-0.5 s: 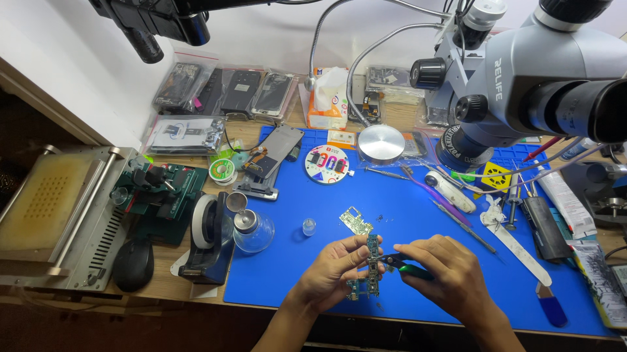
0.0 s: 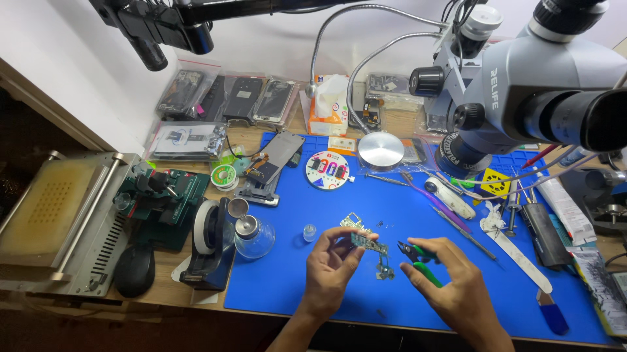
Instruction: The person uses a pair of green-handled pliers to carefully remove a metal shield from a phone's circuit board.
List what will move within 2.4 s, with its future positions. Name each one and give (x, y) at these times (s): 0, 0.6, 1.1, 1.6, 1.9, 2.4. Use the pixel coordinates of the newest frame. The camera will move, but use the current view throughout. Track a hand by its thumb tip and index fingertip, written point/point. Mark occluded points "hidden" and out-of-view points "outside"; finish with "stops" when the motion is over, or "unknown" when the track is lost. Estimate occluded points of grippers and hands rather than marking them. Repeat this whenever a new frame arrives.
green-handled pliers: (420, 261) (397, 274) (398, 272) (394, 268) stops
dark green phone circuit board: (373, 250) (373, 239) stops
left hand: (363, 250)/(358, 233) (369, 262)/(359, 255) (375, 267)/(364, 260) (375, 261)/(369, 232) (365, 252)/(371, 233) (363, 248)/(369, 230)
right hand: (404, 269)/(407, 244) (381, 277)/(388, 261) (382, 274)/(390, 258) (380, 270)/(386, 258) (376, 266)/(380, 259) (379, 263)/(371, 272)

